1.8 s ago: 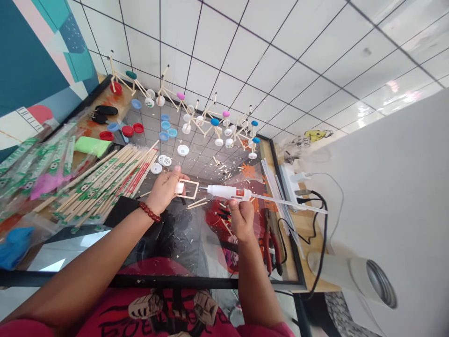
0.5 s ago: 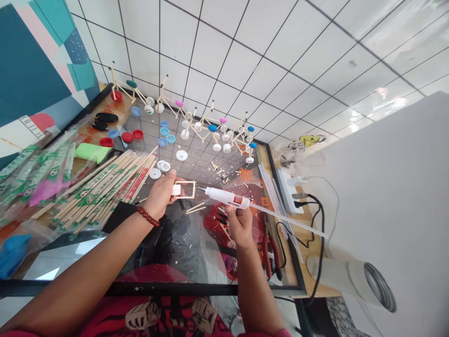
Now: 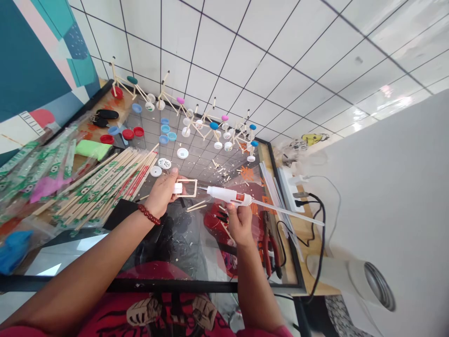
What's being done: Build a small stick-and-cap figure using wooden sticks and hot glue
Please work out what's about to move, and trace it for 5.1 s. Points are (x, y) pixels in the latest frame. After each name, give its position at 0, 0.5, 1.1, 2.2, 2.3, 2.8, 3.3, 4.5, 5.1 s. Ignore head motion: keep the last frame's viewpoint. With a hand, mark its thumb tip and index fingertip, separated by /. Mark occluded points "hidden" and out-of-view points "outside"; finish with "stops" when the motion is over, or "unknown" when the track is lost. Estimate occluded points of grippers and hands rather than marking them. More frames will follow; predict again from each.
white hot glue gun: (232, 197) (231, 197) (232, 198) (245, 199) (246, 197) (262, 186) (252, 187) stops
wooden stick frame with white cap: (185, 188) (185, 188) (186, 189) (185, 181) (187, 180) (189, 176) (187, 178) (182, 179) (177, 176)
pair of short wooden sticks: (196, 206) (196, 206) (196, 206) (196, 206) (196, 206) (196, 206) (196, 206) (203, 211) (210, 190)
left hand: (185, 167)/(185, 180) (185, 166)/(187, 179) (186, 167)/(187, 181) (185, 164)/(185, 179) (187, 167)/(187, 179) (190, 174)/(190, 176) (186, 167)/(187, 175) (181, 162)/(182, 177) (177, 162)/(178, 174)
right hand: (228, 204)/(224, 204) (228, 204)/(224, 203) (230, 204)/(225, 202) (242, 205)/(238, 199) (244, 203)/(240, 198) (254, 191)/(254, 186) (245, 193)/(251, 188) (208, 212)/(204, 213) (207, 191)/(208, 195)

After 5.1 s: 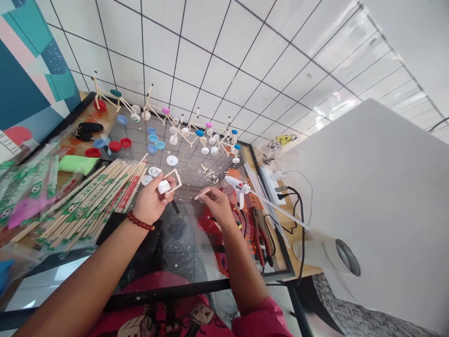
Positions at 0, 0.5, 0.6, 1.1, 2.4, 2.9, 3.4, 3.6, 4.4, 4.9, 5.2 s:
wooden stick frame with white cap: (170, 183) (172, 184) (174, 186) (187, 196) stops
pair of short wooden sticks: (203, 194) (205, 195) (204, 195) (210, 191) stops
left hand: (169, 170)/(171, 181) (171, 170)/(172, 182) (174, 173)/(175, 184) (188, 183)/(187, 194) stops
right hand: (200, 195)/(201, 199) (200, 196)/(201, 199) (201, 194)/(202, 197) (207, 190)/(208, 192) (208, 191)/(210, 192) (208, 191)/(210, 192) (207, 191)/(207, 191) stops

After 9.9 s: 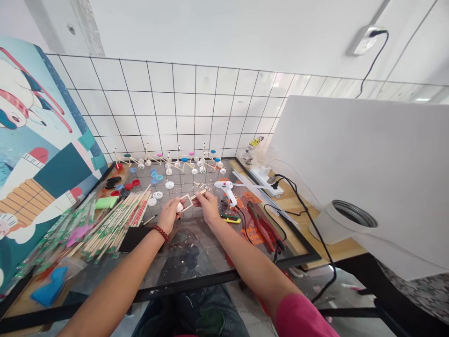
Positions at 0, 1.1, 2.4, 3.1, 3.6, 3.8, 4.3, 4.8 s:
right hand: (195, 190)/(197, 198) (195, 191)/(197, 199) (198, 190)/(195, 188) (198, 191)/(195, 188) (197, 189)/(195, 190) (197, 190)/(195, 189) (198, 190)/(194, 186) (192, 192)/(194, 197)

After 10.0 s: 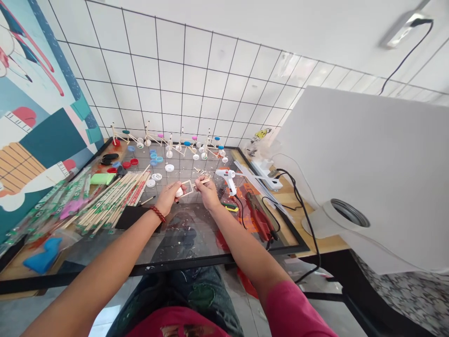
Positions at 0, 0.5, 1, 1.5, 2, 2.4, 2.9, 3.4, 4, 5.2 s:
left hand: (185, 181)/(184, 190) (184, 181)/(185, 190) (185, 180)/(184, 189) (184, 180)/(184, 189) (183, 180)/(184, 189) (185, 181)/(185, 190) (185, 181)/(184, 190) (185, 181)/(185, 190) (191, 187)/(187, 190) (194, 189)/(190, 192)

